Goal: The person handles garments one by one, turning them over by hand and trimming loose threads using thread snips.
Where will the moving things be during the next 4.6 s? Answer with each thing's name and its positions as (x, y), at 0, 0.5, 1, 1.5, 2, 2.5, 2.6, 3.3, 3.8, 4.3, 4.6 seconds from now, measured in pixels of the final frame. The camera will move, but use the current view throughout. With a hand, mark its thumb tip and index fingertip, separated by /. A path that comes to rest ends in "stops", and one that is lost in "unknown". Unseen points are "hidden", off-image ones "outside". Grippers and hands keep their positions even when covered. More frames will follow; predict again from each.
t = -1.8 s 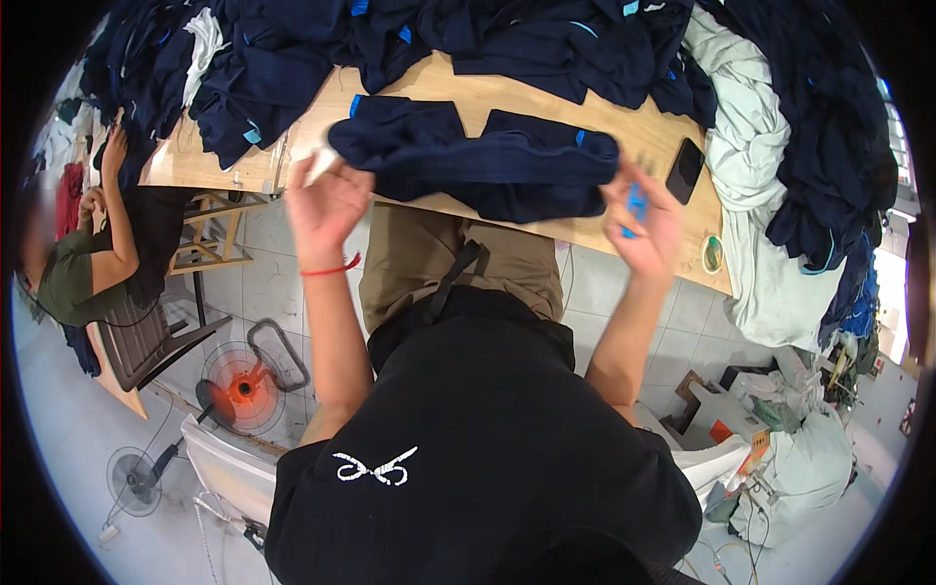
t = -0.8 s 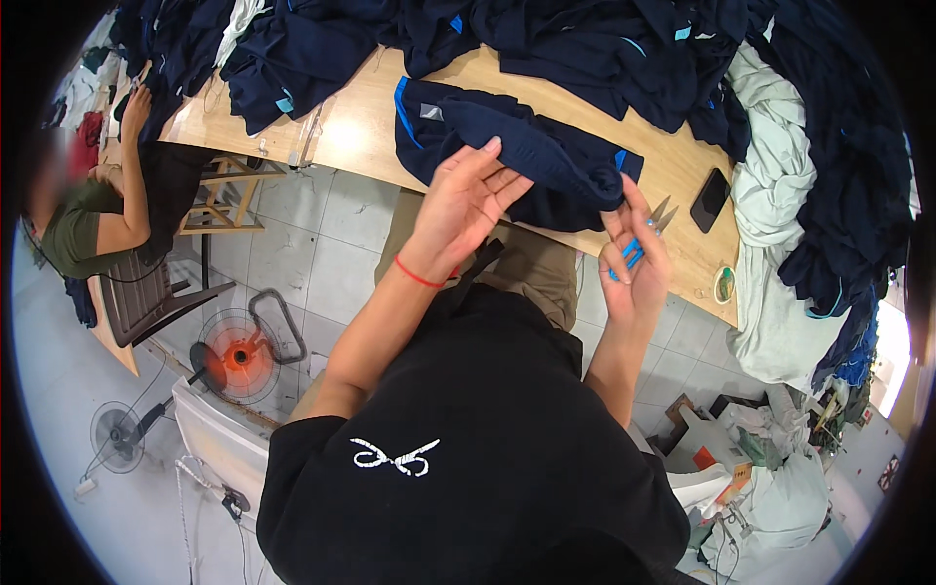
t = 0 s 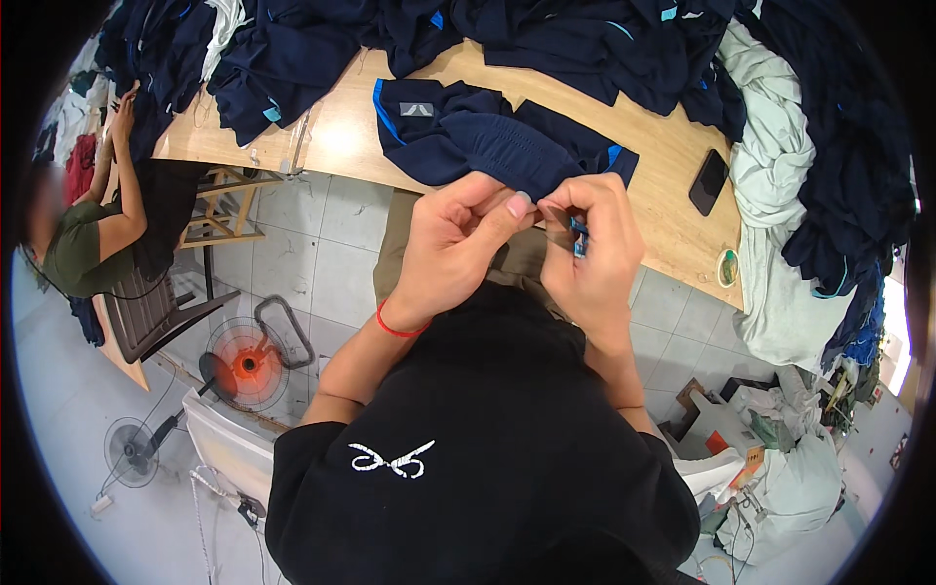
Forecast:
navy garment with blue trim: (500, 143) (506, 145) (504, 147) (505, 141) (508, 146) (519, 179) (520, 176) (528, 178) (479, 189) (470, 161) (456, 171)
blue-handled thread snips: (576, 233) (589, 233) (568, 232) (581, 225) (601, 213) (633, 219) (631, 221) (635, 210) (629, 205) (632, 193) (625, 193)
left hand: (521, 209)/(524, 215) (525, 210)/(525, 179) (518, 215)/(517, 212) (483, 200)/(510, 147) (484, 195)/(513, 161) (520, 174)/(525, 180) (496, 162)/(508, 179) (487, 143)/(505, 163) (511, 164)/(521, 177) (539, 182)/(535, 165) (584, 233)/(582, 209)
right hand: (552, 203)/(561, 199) (557, 223)/(586, 207) (526, 226)/(574, 215) (530, 208)/(571, 176) (572, 183)/(573, 165) (597, 214)/(581, 204) (595, 214)/(580, 199) (602, 211)/(604, 164) (599, 212)/(601, 165) (598, 197)/(600, 155) (593, 203)/(603, 151)

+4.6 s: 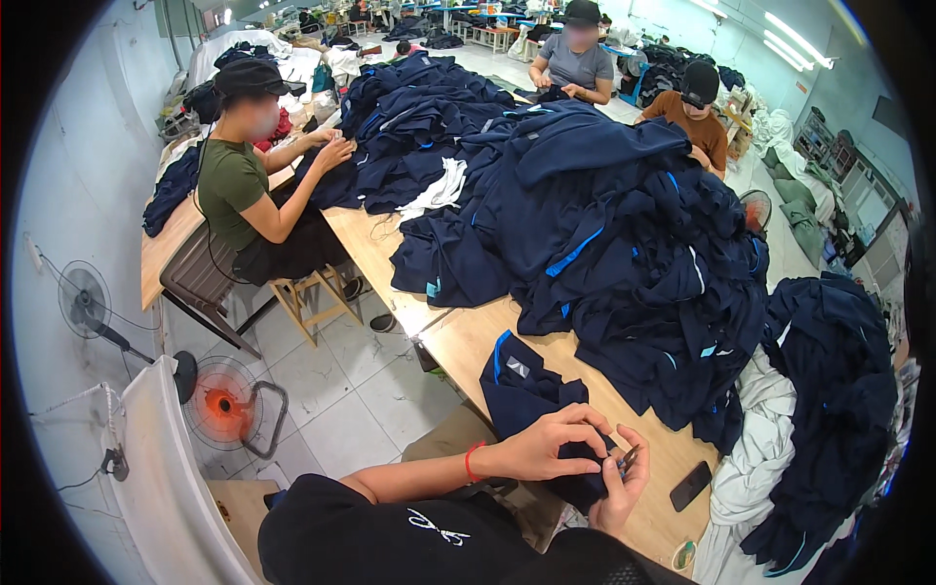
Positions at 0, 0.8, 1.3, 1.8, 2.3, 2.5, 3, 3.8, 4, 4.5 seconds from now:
navy garment with blue trim: (541, 409) (537, 409) (533, 399) (557, 442) (554, 448) (540, 419) (564, 447) (541, 423) (552, 425) (554, 434)
blue-handled thread snips: (626, 459) (630, 456) (621, 457) (639, 481) (630, 477) (618, 472) (637, 474) (673, 463) (679, 465) (640, 457)
left hand: (594, 470)/(600, 456) (602, 458)/(604, 448) (592, 447)/(582, 442) (580, 423)/(566, 416) (569, 437)/(566, 421) (583, 466)/(590, 445) (572, 421)/(561, 415) (458, 315)/(460, 319) (458, 311)/(463, 312) (498, 362)/(495, 362)
right hand: (605, 459)/(623, 433) (607, 456)/(626, 426) (599, 452)/(618, 422) (607, 476)/(630, 440) (594, 474)/(621, 436) (583, 467)/(609, 429) (600, 472)/(625, 433) (652, 450)/(666, 426) (662, 449)/(675, 427) (623, 448)/(639, 424)

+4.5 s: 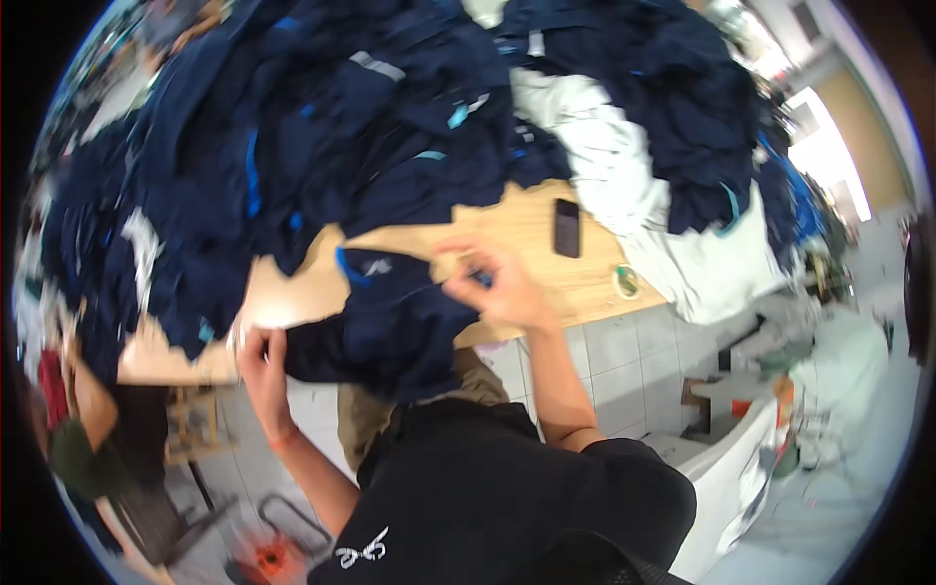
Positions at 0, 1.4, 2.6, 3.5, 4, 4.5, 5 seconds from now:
navy garment with blue trim: (392, 325) (396, 334) (399, 334) (399, 334) (399, 335) (443, 347) (444, 356)
blue-handled thread snips: (477, 276) (505, 256) (471, 279) stops
left hand: (284, 331)/(284, 332) (286, 311)/(286, 312) (336, 388)/(313, 357) (324, 404)/(294, 384) (306, 411)/(277, 400) (327, 323)/(328, 325) (366, 310)/(366, 309)
right hand: (452, 285)/(441, 251) (474, 264)/(465, 227) (456, 272)/(462, 252) stops

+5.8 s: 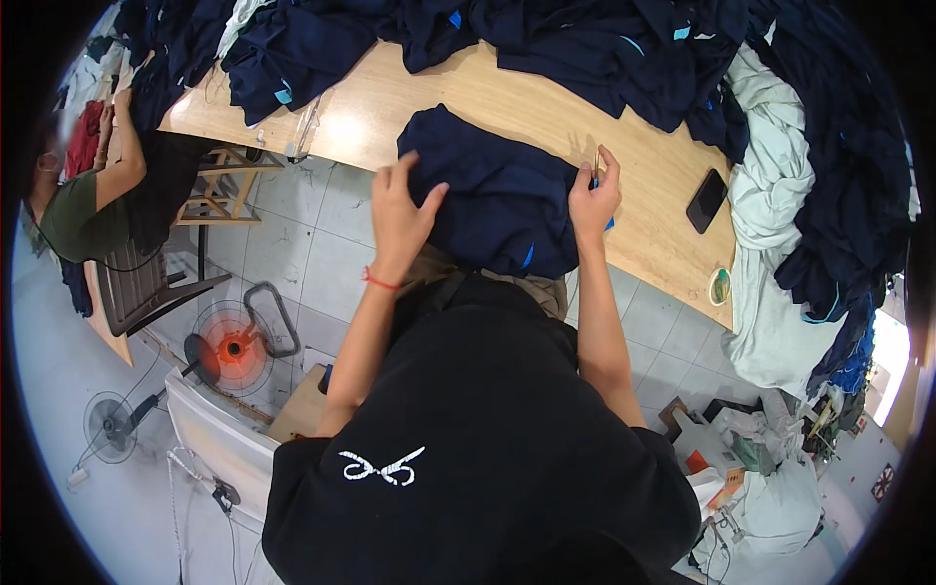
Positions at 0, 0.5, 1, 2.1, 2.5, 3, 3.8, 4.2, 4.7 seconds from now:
navy garment with blue trim: (490, 193) (584, 138) (588, 123) stops
blue-handled thread snips: (597, 178) (627, 225) (652, 268) (651, 247) (648, 216) (649, 230) (644, 235) (613, 232) (522, 185)
left hand: (433, 181)/(421, 163) (454, 8)/outside (448, 197)/(439, 182) (340, 155)/(332, 148) (570, 211)/(592, 182) (584, 233)/(599, 210) (589, 234)/(600, 223) (598, 255)/(608, 203) (539, 199)/(549, 164)
right hand: (591, 166)/(606, 151) (791, 103)/(806, 102) (638, 262)/(638, 247) (642, 234)/(642, 221) (629, 202)/(623, 172) (614, 215)/(615, 189) (614, 232)/(611, 195) (693, 230)/(630, 152) (649, 227)/(626, 196)

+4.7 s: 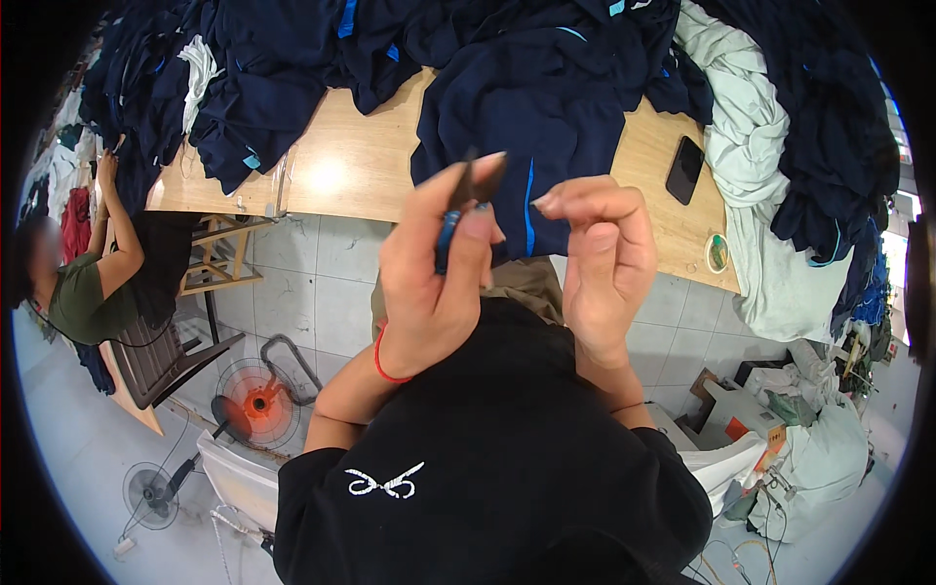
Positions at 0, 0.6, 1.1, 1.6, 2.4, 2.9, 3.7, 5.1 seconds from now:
blue-handled thread snips: (462, 212) (527, 273) (527, 267) (529, 265) (537, 268) (542, 277) (532, 275) (530, 272)
left hand: (481, 222)/(486, 184) (543, 297)/(547, 226) (529, 281)/(537, 225) (531, 273)/(540, 224) (533, 276)/(552, 230) (537, 286)/(561, 243) (535, 286)/(552, 237) (534, 283)/(552, 232)
right hand: (596, 226)/(571, 197) (582, 261)/(567, 253) (584, 257)/(563, 263) (581, 259)/(562, 265) (581, 262)/(564, 265) (581, 282)/(569, 277) (578, 272)/(561, 272) (578, 268)/(560, 269)

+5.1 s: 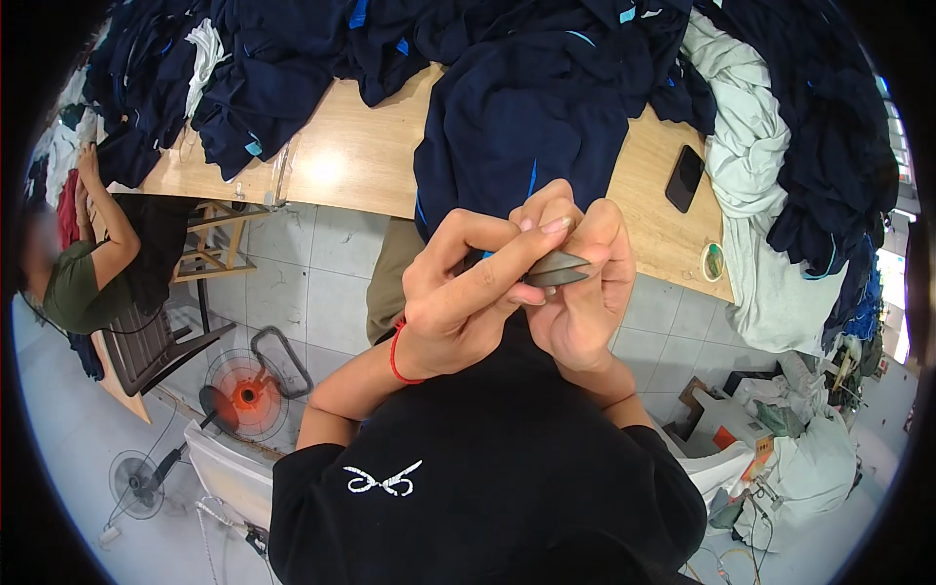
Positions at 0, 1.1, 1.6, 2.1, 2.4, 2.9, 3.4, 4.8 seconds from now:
blue-handled thread snips: (537, 269) (539, 263) (542, 266) (541, 269) (540, 271) (538, 264) (537, 266) (460, 254)
left hand: (539, 281)/(562, 230) (534, 266)/(563, 222) (546, 278)/(558, 225) (533, 273)/(563, 230) (528, 268)/(560, 228) (532, 269)/(561, 227) (535, 274)/(560, 227) (539, 272)/(534, 264)
right hand: (586, 266)/(567, 267) (580, 257)/(568, 263) (580, 267)/(573, 270) (583, 274)/(572, 272) (584, 277)/(573, 274) (582, 267)/(572, 272) (578, 266)/(570, 269) (535, 266)/(550, 281)

